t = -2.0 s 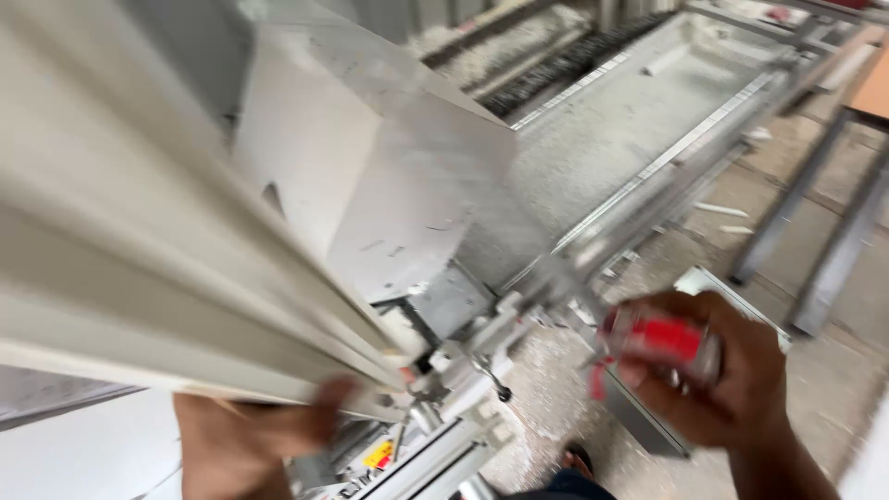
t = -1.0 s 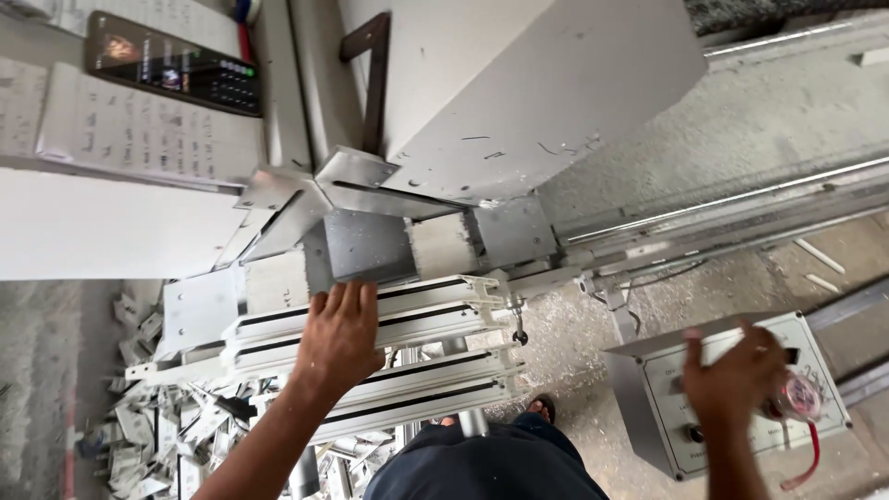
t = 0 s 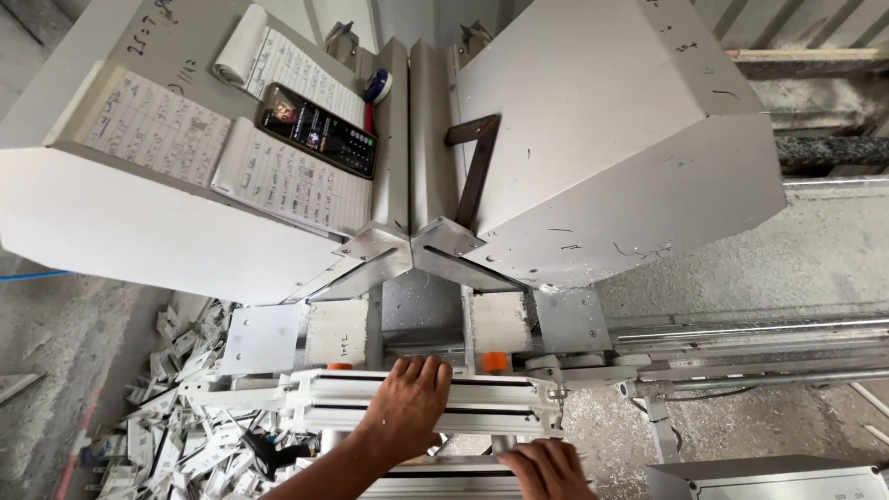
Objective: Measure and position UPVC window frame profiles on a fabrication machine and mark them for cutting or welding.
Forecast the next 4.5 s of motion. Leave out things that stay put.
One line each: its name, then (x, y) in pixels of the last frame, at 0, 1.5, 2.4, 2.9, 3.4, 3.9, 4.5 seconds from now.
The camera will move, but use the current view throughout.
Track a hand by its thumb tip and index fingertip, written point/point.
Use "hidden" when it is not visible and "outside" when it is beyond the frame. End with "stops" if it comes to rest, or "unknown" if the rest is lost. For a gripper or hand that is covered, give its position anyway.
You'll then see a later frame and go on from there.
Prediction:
white mitred UPVC profile: (438, 469) outside outside (539, 483) (518, 495) outside outside
white mitred UPVC profile: (438, 490) outside outside (704, 433) (710, 450) outside outside
white mitred UPVC profile: (424, 386) (415, 415) stops
white mitred UPVC profile: (424, 415) (414, 446) stops
left hand: (435, 440)/(436, 369) outside/(493, 491) outside (537, 456)/(536, 454) (524, 430)/(542, 466) outside outside
right hand: (494, 492)/(509, 453) (692, 494)/(693, 421) outside (637, 475)/(639, 437) outside/(636, 483) outside outside/(534, 484)

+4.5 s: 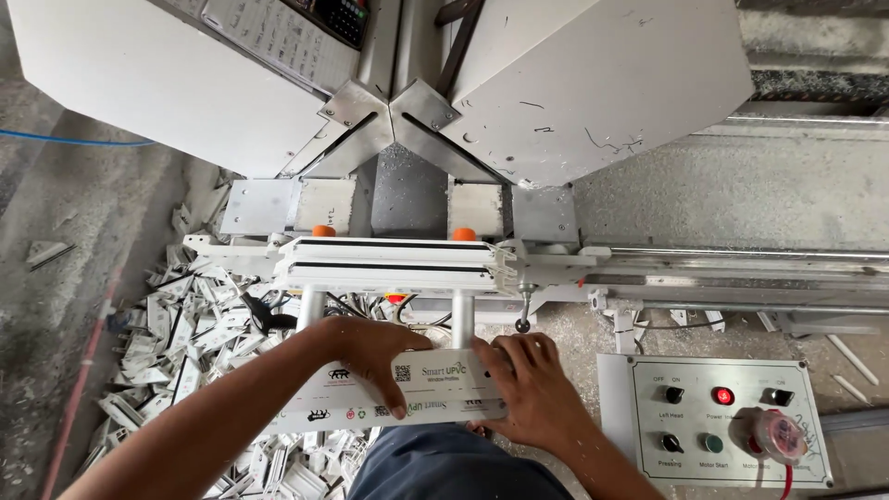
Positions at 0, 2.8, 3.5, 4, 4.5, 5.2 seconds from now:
blue marker pen: hidden (406, 371) (440, 335) (502, 320) (500, 318) (502, 312)
white mitred UPVC profile: (403, 375) (356, 312) (356, 312) (377, 320) (381, 312) (382, 312)
white mitred UPVC profile: (403, 412) (341, 339) (341, 339) (371, 352) (375, 351) (381, 354)
left hand: (398, 417)/(423, 366) (380, 405)/(392, 401) (416, 360)/(434, 357) (296, 333)/(268, 330) (309, 346)/(274, 320) (309, 356)/(271, 314)
right hand: (466, 428)/(477, 336) (436, 388)/(467, 323) (410, 330)/(383, 334) (453, 342)/(497, 294) (452, 340)/(498, 287) (453, 338)/(499, 281)

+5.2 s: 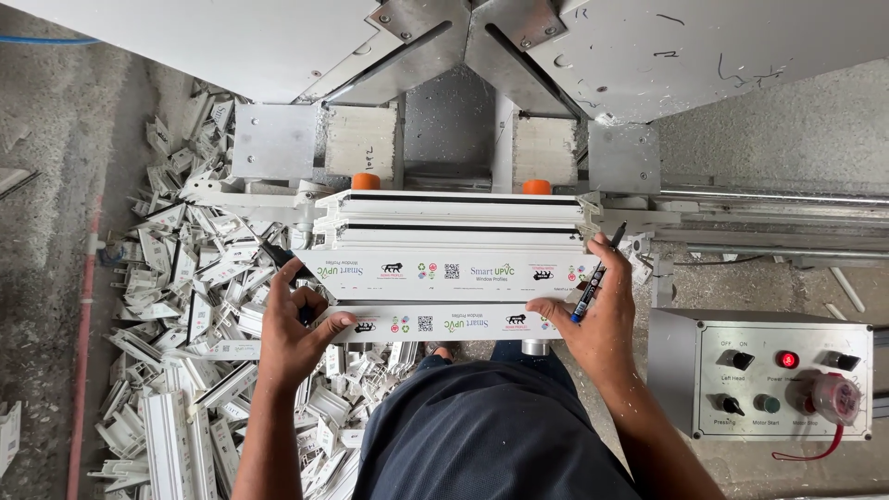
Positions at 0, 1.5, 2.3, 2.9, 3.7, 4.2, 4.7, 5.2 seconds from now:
blue marker pen: (594, 282) (530, 301) (513, 330) (439, 291) (412, 283) (415, 282) (510, 289) (573, 302)
white mitred UPVC profile: (444, 322) (448, 322) (487, 319) (452, 326) stops
left hand: (356, 318)/(304, 261) (344, 265)/(330, 280) (331, 270)/(340, 282) (349, 264)/(342, 286) (351, 267)/(343, 288) (351, 268)/(344, 287) (362, 287)/(291, 274) (506, 357)/(484, 279)
right hand: (528, 306)/(594, 244) (501, 289)/(496, 260) (485, 334)/(484, 286) (404, 273)/(386, 268) (377, 279)/(386, 275) (381, 277)/(391, 275) (461, 278)/(470, 273) (529, 291)/(542, 288)

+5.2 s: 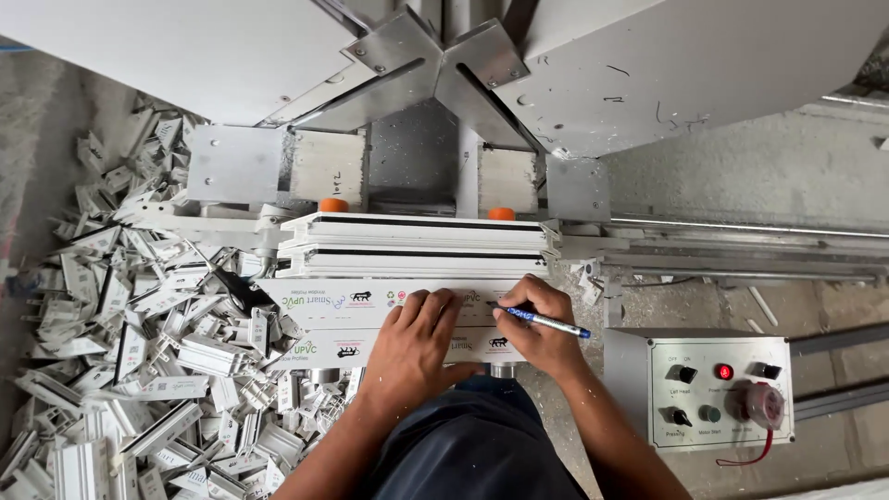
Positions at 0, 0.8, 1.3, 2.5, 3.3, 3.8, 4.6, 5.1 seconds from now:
blue marker pen: (540, 319) (544, 321) (590, 357) (594, 297) (616, 267) (653, 289) (569, 300) (538, 294)
white mitred UPVC profile: (424, 232) (424, 232) (424, 232) (457, 193) (442, 262) (472, 258) (412, 295) (402, 296)
white mitred UPVC profile: (421, 261) (421, 261) (421, 261) (441, 258) (456, 300) (472, 297) (416, 331) (402, 335)
left hand: (478, 375)/(455, 298) (480, 373)/(458, 297) (485, 377)/(459, 301) (445, 231)/(407, 192) (430, 326)/(409, 241) (441, 327)/(448, 231) (423, 366)/(404, 256) (454, 360)/(412, 268)
right hand: (499, 309)/(511, 306) (503, 309)/(517, 305) (557, 316)/(557, 305) (553, 254)/(563, 261) (570, 256)/(577, 244) (637, 252)/(647, 250) (520, 281)/(513, 281) (491, 298)/(501, 292)

